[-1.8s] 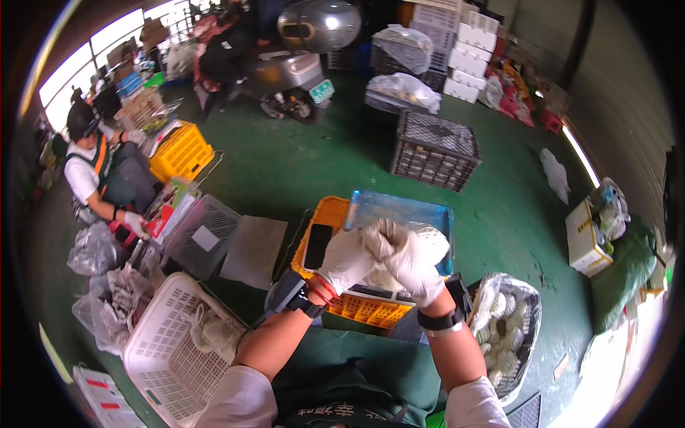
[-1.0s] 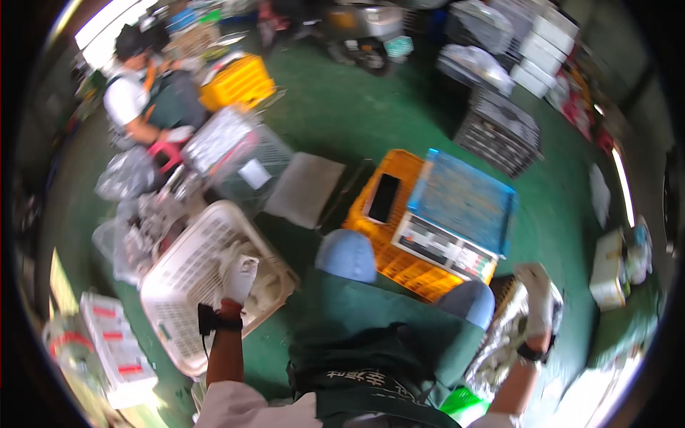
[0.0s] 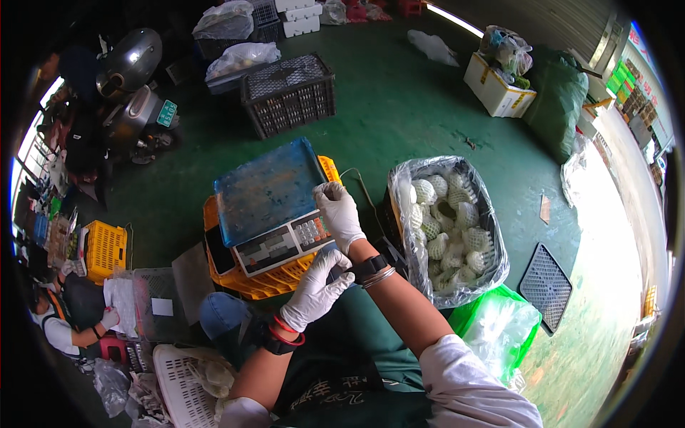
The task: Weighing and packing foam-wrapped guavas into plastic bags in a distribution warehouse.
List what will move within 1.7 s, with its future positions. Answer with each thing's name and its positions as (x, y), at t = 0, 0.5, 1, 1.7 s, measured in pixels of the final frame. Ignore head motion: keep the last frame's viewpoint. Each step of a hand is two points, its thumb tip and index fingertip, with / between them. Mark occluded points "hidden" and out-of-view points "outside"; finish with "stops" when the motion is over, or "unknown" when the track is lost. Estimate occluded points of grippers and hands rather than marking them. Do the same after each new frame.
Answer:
left hand: (353, 278)/(346, 270) (368, 272)/(361, 264) (358, 264)/(351, 265) (359, 271)/(360, 254)
right hand: (314, 192)/(315, 193) (323, 200)/(322, 199) (323, 202)/(325, 198) (320, 158)/(318, 155)

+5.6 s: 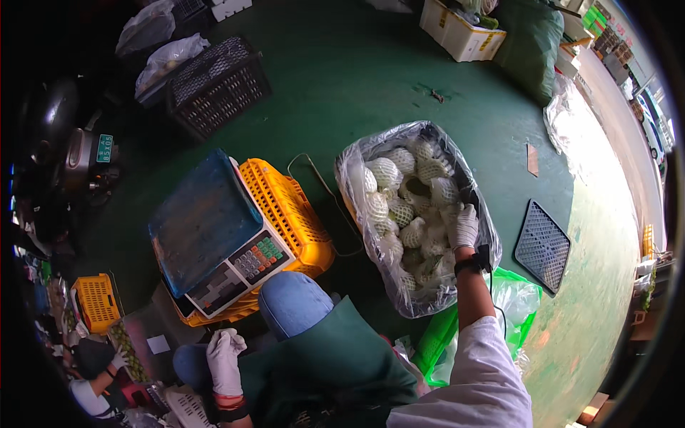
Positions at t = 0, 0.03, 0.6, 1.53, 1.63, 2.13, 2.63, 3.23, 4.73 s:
clear plastic bag: hidden hidden (478, 349) (479, 354) (483, 356) (439, 324) (380, 283) (355, 313) (359, 285)
left hand: (222, 330)/(231, 332) (223, 328)/(232, 330) (247, 310)/(268, 317) (299, 351)/(317, 354) (300, 350)/(316, 352) (385, 381)/(381, 351) (361, 303)/(359, 302) (312, 287)/(313, 293) (321, 294)/(323, 301)
right hand: (455, 212)/(465, 209) (457, 212)/(467, 209) (483, 368)/(485, 366) (485, 366)/(485, 372) (476, 362)/(488, 354) (456, 322)/(446, 315) (367, 327)/(369, 311) (382, 316)/(382, 301) (359, 296)/(365, 279)

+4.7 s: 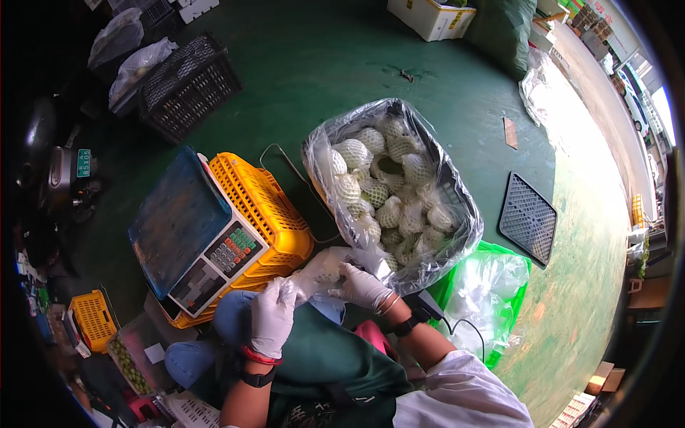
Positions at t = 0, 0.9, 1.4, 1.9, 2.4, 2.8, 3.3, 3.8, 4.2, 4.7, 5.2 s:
clear plastic bag: (334, 272) (322, 274) (314, 275) (297, 271) (302, 270) (316, 257) (301, 269) (170, 233) (110, 204) (145, 226) (142, 222)
foam-wrapped guava: (412, 217) (401, 208) hidden hidden hidden hidden hidden hidden hidden hidden hidden
foam-wrapped guava: (346, 188) (346, 188) (343, 186) (323, 259) (327, 273) hidden hidden hidden hidden hidden hidden
foam-wrapped guava: (352, 154) (352, 154) (352, 154) (352, 154) (364, 161) (342, 249) hidden hidden hidden hidden hidden
foam-wrapped guava: hidden hidden hidden (370, 226) (377, 227) (381, 227) (339, 261) hidden hidden hidden hidden
left hand: (293, 284)/(297, 291) (323, 295)/(323, 272) (321, 299)/(323, 277) (323, 283)/(314, 256) (307, 284)/(303, 262) (302, 277)/(301, 254) (321, 281)/(320, 252) (149, 276)/(168, 175) (72, 150)/(86, 109) (132, 281)/(123, 262) (144, 270)/(134, 248)
right hand: (337, 283)/(341, 265) (395, 216)/(404, 197) (335, 191)/(350, 179) (336, 257)/(329, 238) (365, 171)/(380, 150) (378, 226)/(382, 210) (336, 281)/(327, 259) (265, 220)/(276, 190) (163, 193)/(155, 171) (172, 266)/(149, 246) (211, 226)/(185, 203)

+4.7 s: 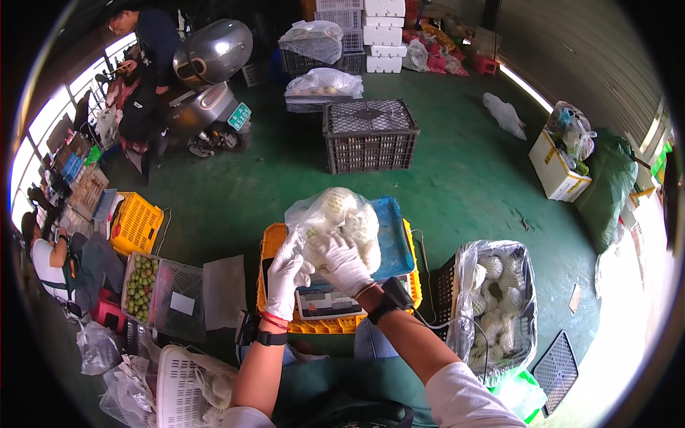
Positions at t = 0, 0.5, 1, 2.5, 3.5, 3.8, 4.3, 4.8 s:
clear plastic bag: (337, 228) (344, 225) (335, 234) (347, 242) (350, 237) (354, 238) (369, 238) (357, 248)
left hand: (300, 257)/(296, 236) (330, 260)/(330, 238) (314, 250)/(314, 228) (306, 267)/(302, 247) (412, 234)/(417, 234) (367, 251)/(372, 241) (379, 250)/(371, 247) (334, 246)/(340, 250)
right hand: (323, 269)/(318, 241) (389, 266)/(387, 238) (347, 232)/(364, 215) (405, 275)/(395, 263) (330, 291)/(329, 275) (376, 267)/(370, 259) (369, 246)/(363, 236) (353, 275)/(345, 255)

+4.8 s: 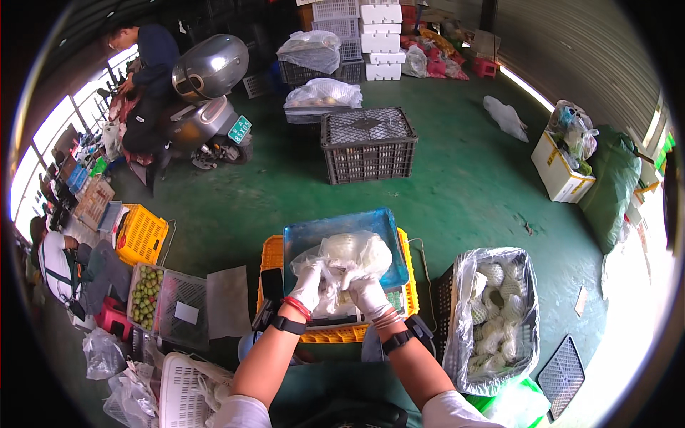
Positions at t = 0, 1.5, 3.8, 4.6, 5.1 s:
left hand: (325, 259)/(332, 262) (358, 250)/(363, 246) (337, 370)/(346, 367) (444, 425)/(440, 427) (445, 420)/(443, 424)
right hand: (345, 287)/(336, 268) (371, 250)/(366, 237) (521, 416)/(513, 418) outside outside

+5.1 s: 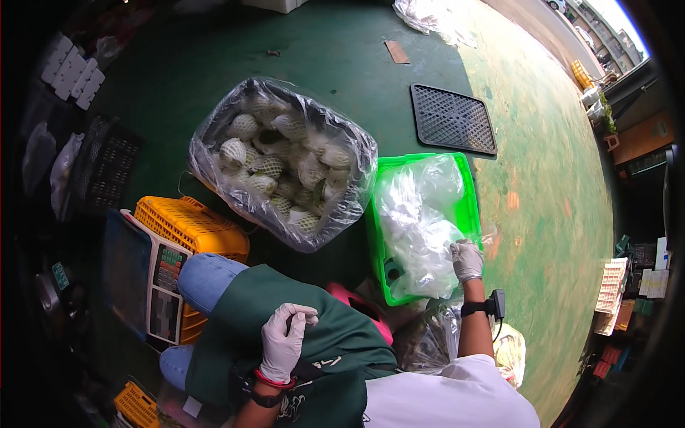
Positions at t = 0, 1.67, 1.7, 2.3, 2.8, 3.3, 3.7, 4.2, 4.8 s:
clear plastic bag: (433, 248) (258, 247) (257, 238) (258, 262) (241, 249) (247, 255) (223, 237) (225, 251) (225, 234)
foam-wrapped guava: hidden (277, 172) (277, 172) (277, 172) (292, 160) (242, 189) (191, 222) hidden hidden
foam-wrapped guava: hidden hidden hidden hidden hidden hidden (342, 198) (246, 247) (226, 238)
foam-wrapped guava: hidden hidden hidden hidden hidden hidden hidden (293, 168) (343, 172)
left hand: (302, 312)/(310, 314) (219, 258)/(212, 260) (206, 260)/(199, 263) (221, 269)/(196, 266) (216, 269)/(224, 259) (225, 268)/(231, 266) (229, 267)/(227, 256) (227, 257)/(222, 237) (224, 258)/(220, 238)
right hand: (453, 246)/(456, 248) (303, 205)/(315, 209) (319, 192)/(334, 198) (320, 175)/(319, 170) (316, 164)/(329, 152) (272, 231)/(272, 222) (343, 207)/(342, 204) (236, 266)/(234, 244) (338, 182)/(341, 175)

